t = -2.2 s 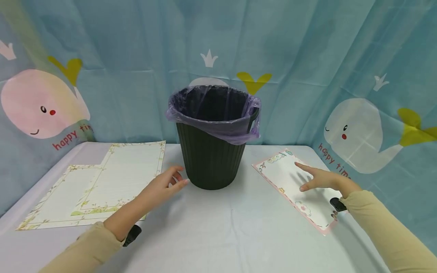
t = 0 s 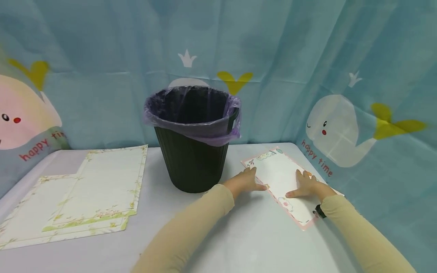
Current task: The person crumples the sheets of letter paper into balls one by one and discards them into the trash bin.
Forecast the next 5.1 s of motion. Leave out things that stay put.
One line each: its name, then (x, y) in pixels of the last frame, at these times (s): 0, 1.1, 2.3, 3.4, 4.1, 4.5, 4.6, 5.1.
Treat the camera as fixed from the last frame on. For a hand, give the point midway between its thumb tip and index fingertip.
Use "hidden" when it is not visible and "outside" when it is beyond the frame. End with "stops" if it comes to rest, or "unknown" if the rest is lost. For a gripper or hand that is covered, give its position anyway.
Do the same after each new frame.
pink-bordered letter paper: (287, 184) (284, 184) (288, 161) (274, 125) (221, 125) (181, 145) (173, 153) (157, 172)
left hand: (257, 179) (255, 181) (263, 166) (258, 145) (186, 127) (152, 125) (147, 134) (144, 162)
right hand: (290, 185) (299, 188) (304, 158) (305, 119) (245, 116) (201, 144) (192, 151) (163, 167)

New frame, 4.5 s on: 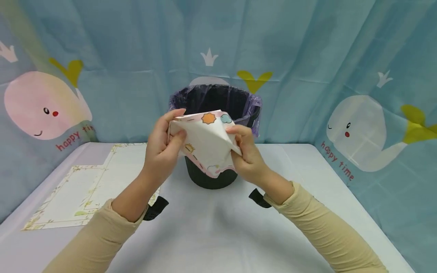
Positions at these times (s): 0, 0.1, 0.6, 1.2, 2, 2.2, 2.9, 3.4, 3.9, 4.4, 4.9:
pink-bordered letter paper: (206, 141) (198, 149) (180, 166) (178, 182) (188, 177) (189, 174) (195, 172) (198, 174) (195, 171) (204, 163) (200, 167)
left hand: (179, 121) (175, 129) (169, 156) (174, 161) (185, 174) (178, 175) (189, 179) (186, 176) (177, 165) (183, 158) (180, 160)
right hand: (224, 141) (215, 147) (186, 162) (181, 179) (195, 168) (200, 167) (198, 175) (194, 174) (196, 172) (213, 165) (206, 173)

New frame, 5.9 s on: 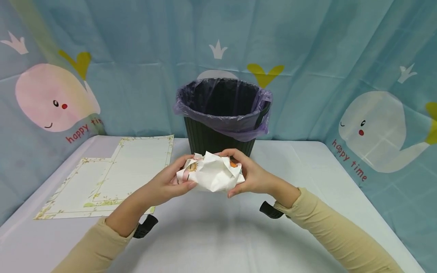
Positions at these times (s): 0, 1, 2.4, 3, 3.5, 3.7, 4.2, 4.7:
left hand: (193, 173) (194, 173) (199, 168) (207, 173) (205, 173) (205, 172) (200, 170) (201, 168)
right hand: (219, 175) (212, 173) (210, 179) (211, 180) (208, 179) (207, 177) (204, 175) (210, 175)

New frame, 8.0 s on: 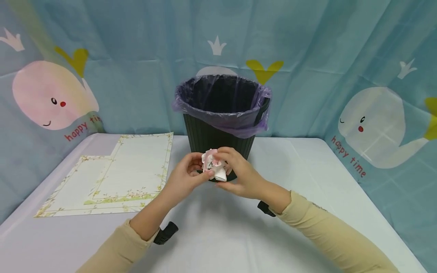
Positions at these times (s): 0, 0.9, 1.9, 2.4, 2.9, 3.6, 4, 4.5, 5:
pink-bordered letter paper: (216, 165) (215, 167) (217, 161) (215, 164) (217, 163) (217, 163) (214, 163) (218, 154) (215, 158)
right hand: (209, 172) (213, 172) (211, 165) (208, 166) (212, 160) (211, 163) (210, 163) (216, 151) (213, 153)

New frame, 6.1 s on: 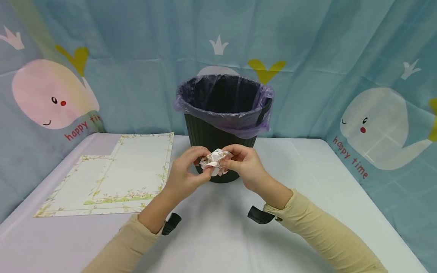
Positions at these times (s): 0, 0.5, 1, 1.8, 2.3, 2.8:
pink-bordered letter paper: (216, 162) (217, 161) (235, 123) (245, 86) (244, 85) hidden
left hand: (206, 163) (205, 161) (195, 155) (176, 129) (168, 90) unknown
right hand: (215, 159) (215, 162) (234, 120) (246, 82) (243, 82) unknown

